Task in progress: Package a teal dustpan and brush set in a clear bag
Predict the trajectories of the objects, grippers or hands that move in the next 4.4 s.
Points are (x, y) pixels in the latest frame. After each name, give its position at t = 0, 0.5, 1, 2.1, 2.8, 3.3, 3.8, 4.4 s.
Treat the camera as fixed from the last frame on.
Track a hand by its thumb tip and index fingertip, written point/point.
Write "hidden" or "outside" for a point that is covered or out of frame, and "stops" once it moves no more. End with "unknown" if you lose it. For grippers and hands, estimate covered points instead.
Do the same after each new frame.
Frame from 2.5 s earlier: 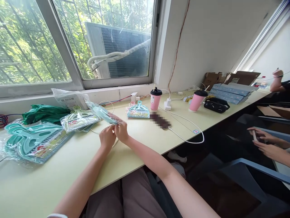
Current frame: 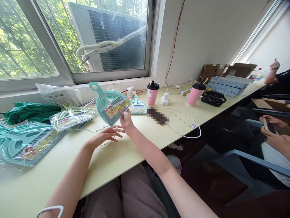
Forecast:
teal dustpan and brush set in clear bag: (112, 106) (82, 126) (107, 111) (112, 115) (110, 115) (111, 114) (110, 115) (90, 115)
right hand: (119, 109)/(122, 104) (98, 122)/(101, 117) (115, 113)/(117, 108) (119, 118)/(121, 114) (116, 120)/(121, 113) (116, 119)/(120, 113) (115, 119)/(119, 114) (119, 114)/(115, 103)

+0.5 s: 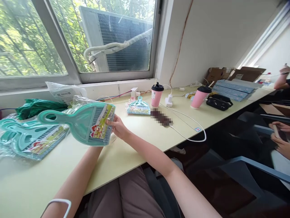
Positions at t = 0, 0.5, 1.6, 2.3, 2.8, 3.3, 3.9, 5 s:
teal dustpan and brush set in clear bag: (88, 123) (112, 110) (117, 114) (115, 114) (116, 113) (115, 114) (95, 113) (104, 117)
right hand: (104, 121)/(106, 116) (119, 112)/(122, 107) (123, 118)/(126, 114) (120, 120)/(125, 113) (120, 118)/(124, 113) (119, 118)/(124, 114) (123, 114)/(121, 102) (116, 112)/(117, 113)

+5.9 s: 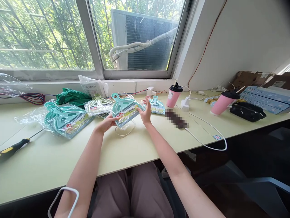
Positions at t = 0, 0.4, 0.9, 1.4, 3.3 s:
teal dustpan and brush set in clear bag: (125, 110) (125, 113) (133, 105) (128, 106) (125, 108)
left hand: (121, 118)/(121, 115) (122, 119)/(122, 113) (130, 121)/(122, 103) (120, 111)/(120, 111) (115, 111)/(110, 110)
right hand: (137, 107)/(141, 101) (135, 110)/(136, 111) (142, 109)/(143, 109) (137, 109)/(138, 109) (137, 106)/(135, 108)

